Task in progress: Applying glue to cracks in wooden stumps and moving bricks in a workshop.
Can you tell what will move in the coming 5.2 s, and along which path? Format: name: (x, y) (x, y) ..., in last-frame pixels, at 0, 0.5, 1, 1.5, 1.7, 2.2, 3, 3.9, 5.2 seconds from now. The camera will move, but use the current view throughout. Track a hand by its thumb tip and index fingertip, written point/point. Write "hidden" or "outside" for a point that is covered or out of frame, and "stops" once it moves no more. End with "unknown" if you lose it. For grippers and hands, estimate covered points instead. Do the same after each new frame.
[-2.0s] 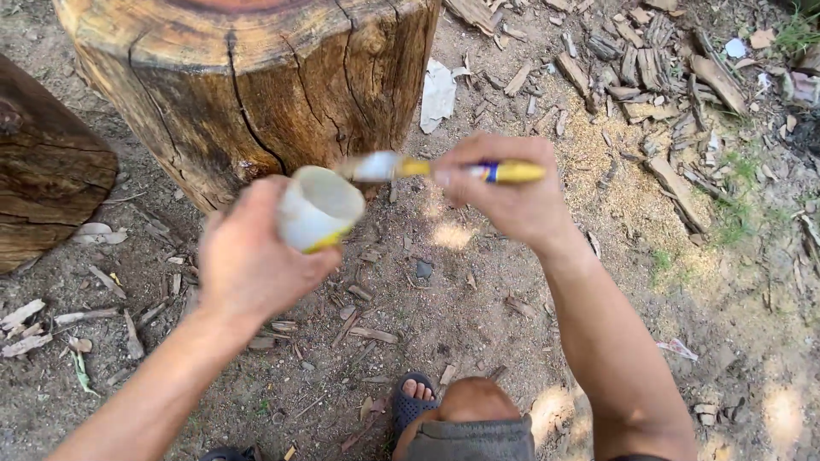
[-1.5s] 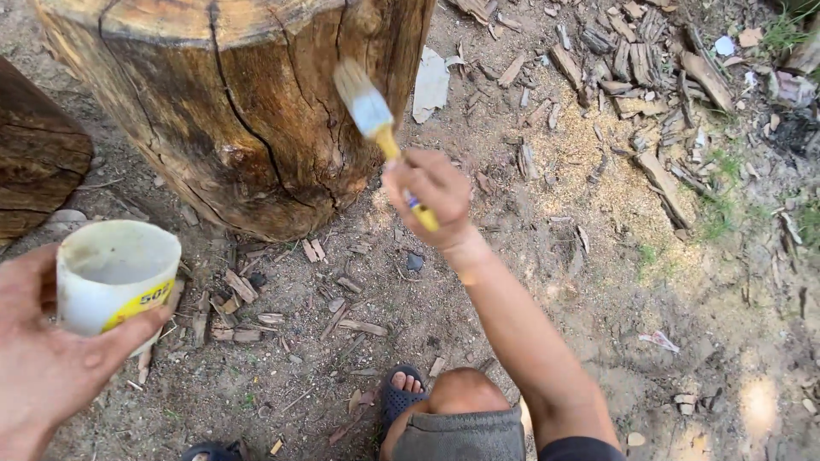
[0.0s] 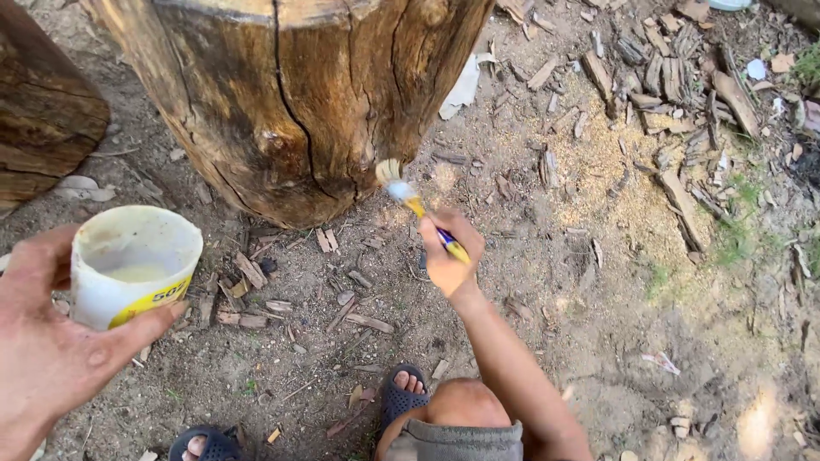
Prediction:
white plastic glue cup with yellow label: (135, 269) (156, 270) (154, 274) (182, 270) (181, 269) (197, 276) (392, 221) (163, 242) (132, 230)
yellow-handled paintbrush: (420, 211) (432, 190) (418, 211) (409, 185) (438, 208) (448, 180) (444, 202) (427, 220) (440, 191)
left hand: (172, 308)/(88, 228) (191, 312)/(103, 232) (190, 304)/(121, 222) (212, 313)/(140, 229) (206, 312)/(130, 230) (222, 314)/(159, 239) (388, 259)/(367, 180) (195, 291)/(109, 213) (169, 268)/(73, 195)
right hand: (425, 219)/(429, 220) (434, 193)/(434, 194) (424, 217)/(426, 214) (427, 206)/(432, 203) (430, 224)/(432, 225) (479, 199)/(475, 195) (436, 192)/(438, 198) (426, 226)/(432, 226) (445, 206)/(446, 205)

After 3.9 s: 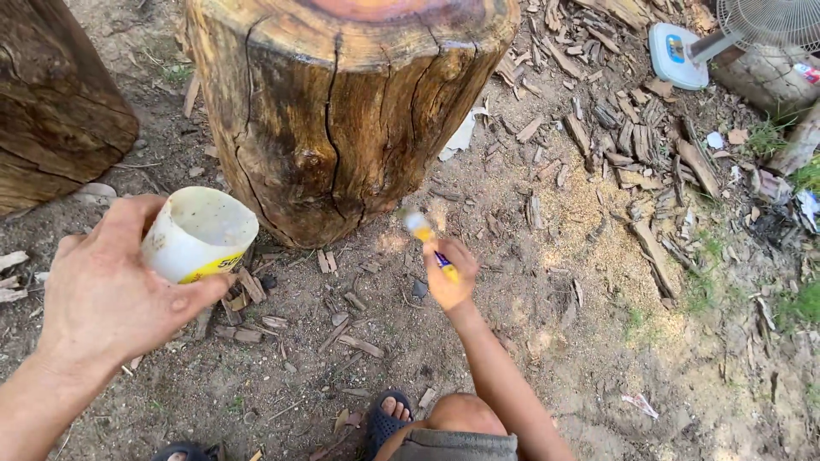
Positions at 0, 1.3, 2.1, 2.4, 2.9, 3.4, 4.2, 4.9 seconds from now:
white plastic glue cup with yellow label: (200, 237) (176, 223) (141, 165) (178, 163) (169, 110) (119, 66) (56, 34) (77, 50)
yellow-handled paintbrush: (428, 241) (442, 215) (414, 194) (327, 200) (161, 87) (173, 100) (202, 122) (183, 219)
left hand: (221, 283)/(157, 207) (203, 260)/(132, 187) (161, 230)/(83, 135) (170, 218)/(148, 119) (145, 169)/(165, 82) (110, 126)/(98, 35) (50, 89)/outside (63, 104)/outside
right hand: (427, 247)/(432, 247) (445, 228)/(446, 228) (423, 205)/(422, 211) (343, 203)/(348, 193) (167, 97)/(166, 96) (163, 136)/(156, 124) (196, 166)/(174, 140) (183, 245)/(172, 231)

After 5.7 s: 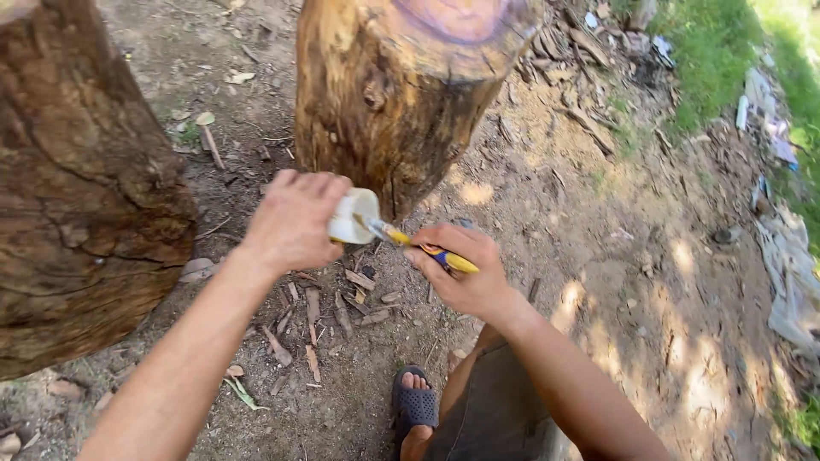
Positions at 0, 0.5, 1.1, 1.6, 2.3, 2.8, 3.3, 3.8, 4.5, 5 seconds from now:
white plastic glue cup with yellow label: (354, 216) (328, 150) (283, 162) (284, 199) (267, 203) (280, 207) (280, 195) (286, 187) (274, 148) (275, 179)
yellow-handled paintbrush: (407, 241) (405, 113) (312, 45) (342, 156) (327, 167) outside (307, 179) (287, 192) (276, 0) (270, 68)
left hand: (333, 249)/(342, 186) (330, 192)/(292, 127) (288, 208)/(240, 140) (289, 239)/(252, 184) (279, 241)/(237, 190) (285, 244)/(249, 191) (292, 227)/(250, 170) (294, 216)/(254, 158) (289, 188)/(234, 128) (283, 216)/(239, 160)
right hand: (410, 253)/(416, 244) (399, 122)/(396, 111) (304, 55)/(306, 57) (322, 201)/(332, 178) (315, 197)/(316, 178) outside (309, 189)/(305, 177) (289, 207)/(285, 198) (274, 21)/(276, 26) (269, 46)/(293, 43)

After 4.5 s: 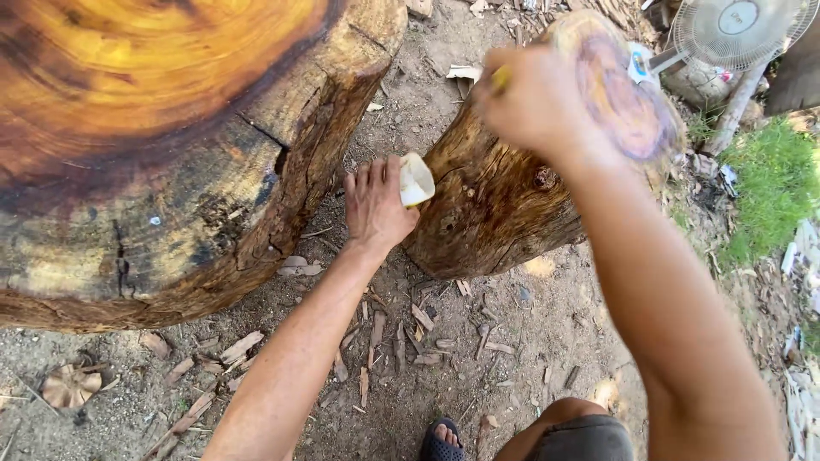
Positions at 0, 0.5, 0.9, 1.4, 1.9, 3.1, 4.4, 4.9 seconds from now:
white plastic glue cup with yellow label: (414, 181) (401, 206) (407, 218) (392, 223) (389, 220) (392, 232) (106, 450) (124, 436)
yellow-handled paintbrush: (500, 79) (450, 120) (528, 17) (445, 179) (412, 241) (522, 188) (340, 228) (402, 192)
left hand: (411, 217)/(389, 155) (394, 239)/(378, 181) (399, 249)/(386, 190) (373, 251)/(371, 196) (380, 252)/(367, 190) (388, 265)/(372, 204) (180, 448)/outside (191, 440)/(10, 429)
right hand: (491, 94)/(486, 97) (460, 105)/(477, 106) (527, 28)/(526, 34) (461, 166)/(453, 168) (420, 245)/(418, 230) (520, 196)/(529, 190) (375, 233)/(369, 227) (440, 194)/(436, 201)

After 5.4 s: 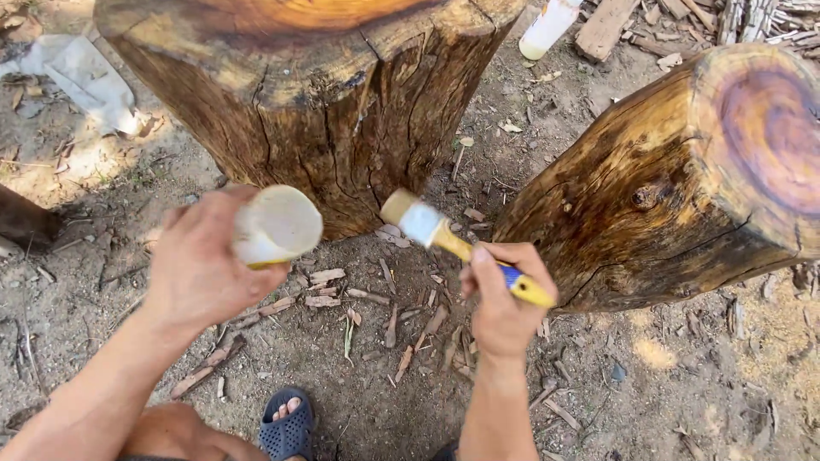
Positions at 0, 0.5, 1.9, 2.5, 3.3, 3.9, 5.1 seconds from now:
white plastic glue cup with yellow label: (277, 228) (377, 231) (308, 218) (314, 220) (331, 220) (352, 223) (365, 204)
yellow-handled paintbrush: (459, 247) (431, 231) (449, 174) (486, 145) (444, 212) (468, 173) (527, 97)
left hand: (277, 270)/(250, 191) (372, 273)/(355, 205) (317, 256)/(281, 190) (319, 260)/(291, 191) (339, 258)/(311, 192) (348, 260)/(337, 192) (376, 241)/(342, 175)
right hand: (484, 251)/(485, 253) (442, 211)/(445, 231) (481, 178)/(471, 189) (526, 149)/(517, 166) (456, 209)/(450, 217) (487, 175)/(477, 182) (525, 125)/(535, 115)

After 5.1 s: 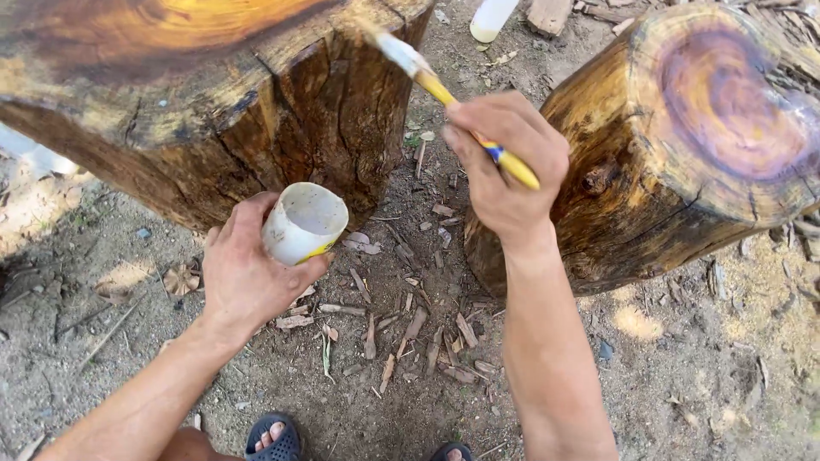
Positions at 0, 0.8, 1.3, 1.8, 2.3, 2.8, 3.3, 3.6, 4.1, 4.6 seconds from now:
white plastic glue cup with yellow label: (305, 224) (289, 240) (285, 249) (284, 252) (286, 252) (287, 253) (300, 250) (308, 246) (264, 254) (198, 306)
yellow-handled paintbrush: (441, 95) (452, 134) (439, 148) (441, 166) (445, 177) (434, 200) (416, 196) (462, 123) (368, 201) (264, 319)
left hand: (323, 262)/(275, 196) (304, 278)/(264, 214) (299, 285)/(257, 222) (300, 285)/(258, 226) (300, 288)/(259, 225) (301, 288)/(263, 225) (309, 289)/(277, 221) (307, 285)/(283, 220) (268, 296)/(236, 233) (200, 358)/(156, 272)
right hand: (444, 125)/(451, 114) (441, 174)/(453, 166) (446, 156)/(443, 149) (448, 171)/(449, 165) (451, 179)/(452, 174) (436, 205)/(436, 200) (428, 199)/(426, 194) (487, 157)/(482, 134) (386, 195)/(378, 191) (302, 339)/(291, 319)

